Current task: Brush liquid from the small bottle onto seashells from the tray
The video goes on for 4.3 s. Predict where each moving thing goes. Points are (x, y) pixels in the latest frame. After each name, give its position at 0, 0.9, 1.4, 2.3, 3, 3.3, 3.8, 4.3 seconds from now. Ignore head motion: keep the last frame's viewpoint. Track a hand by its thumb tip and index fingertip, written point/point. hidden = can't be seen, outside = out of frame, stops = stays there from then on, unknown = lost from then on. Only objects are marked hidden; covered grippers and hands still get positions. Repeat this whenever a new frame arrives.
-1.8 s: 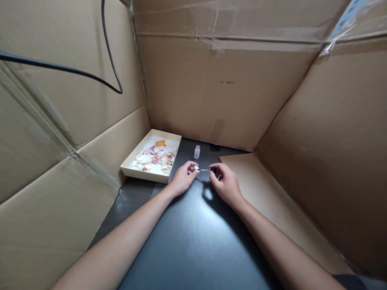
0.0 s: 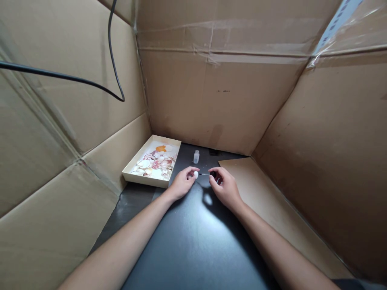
black bottle cap with brush: (212, 174) (213, 173) (212, 174) (212, 175) (210, 175) (216, 169) (205, 142) (199, 142)
left hand: (198, 175)/(200, 171) (199, 174)/(197, 169) (199, 174)/(198, 170) (198, 176)/(199, 173) (199, 176)/(197, 173) (195, 173)/(194, 169) (159, 166)/(166, 163) (173, 161)/(177, 163)
right hand: (210, 177)/(207, 173) (210, 176)/(207, 171) (210, 177)/(207, 172) (210, 177)/(206, 173) (210, 177)/(206, 173) (215, 170)/(215, 165) (205, 144)/(203, 139) (199, 145)/(196, 140)

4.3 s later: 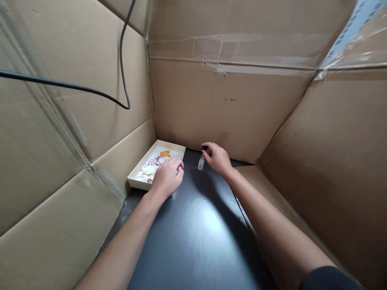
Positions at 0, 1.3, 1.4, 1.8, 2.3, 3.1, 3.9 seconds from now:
black bottle cap with brush: (204, 149) (204, 162) stops
left hand: (179, 168)/(183, 171) (200, 173)/(200, 171) (200, 173)/(200, 171) (201, 172)/(200, 171) (202, 171)/(201, 170) stops
right hand: (205, 152)/(202, 146) (200, 166)/(202, 164) (199, 166)/(202, 163) (201, 166)/(199, 161) (202, 164)/(200, 159) (201, 164)/(201, 160) (200, 162)/(205, 164)

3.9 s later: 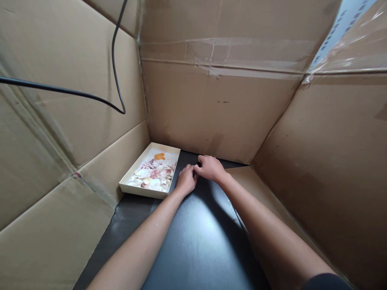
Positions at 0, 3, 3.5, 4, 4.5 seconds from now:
left hand: (196, 173)/(197, 170) (162, 178)/(163, 179) (192, 174)/(194, 171) (200, 176)/(198, 176) (200, 175)/(199, 173)
right hand: (195, 164)/(200, 166) (209, 159)/(206, 155) (197, 164)/(196, 162) (203, 169)/(198, 165) (205, 169)/(198, 168)

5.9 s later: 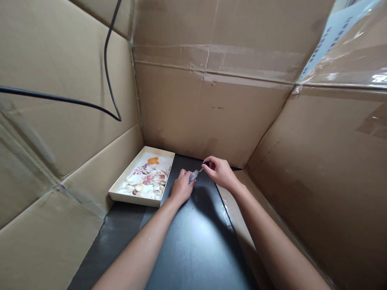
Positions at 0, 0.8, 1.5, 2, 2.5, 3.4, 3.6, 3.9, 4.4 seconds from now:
black bottle cap with brush: (207, 164) (209, 164) (206, 166) (208, 165) (212, 170) (204, 186) stops
white seashell with brown speckles: hidden hidden hidden hidden (183, 178) (188, 185) (190, 186) stops
left hand: (194, 180)/(193, 178) (193, 179)/(191, 174) (147, 195)/(147, 196) (147, 190)/(151, 188) (183, 175)/(183, 171) (189, 189)/(189, 186) (192, 189)/(192, 185) stops
right hand: (204, 165)/(203, 165) (209, 162)/(209, 163) (204, 164)/(204, 165) (206, 164)/(206, 164) (211, 168)/(209, 168) (202, 187)/(201, 184) (203, 188)/(202, 184) stops

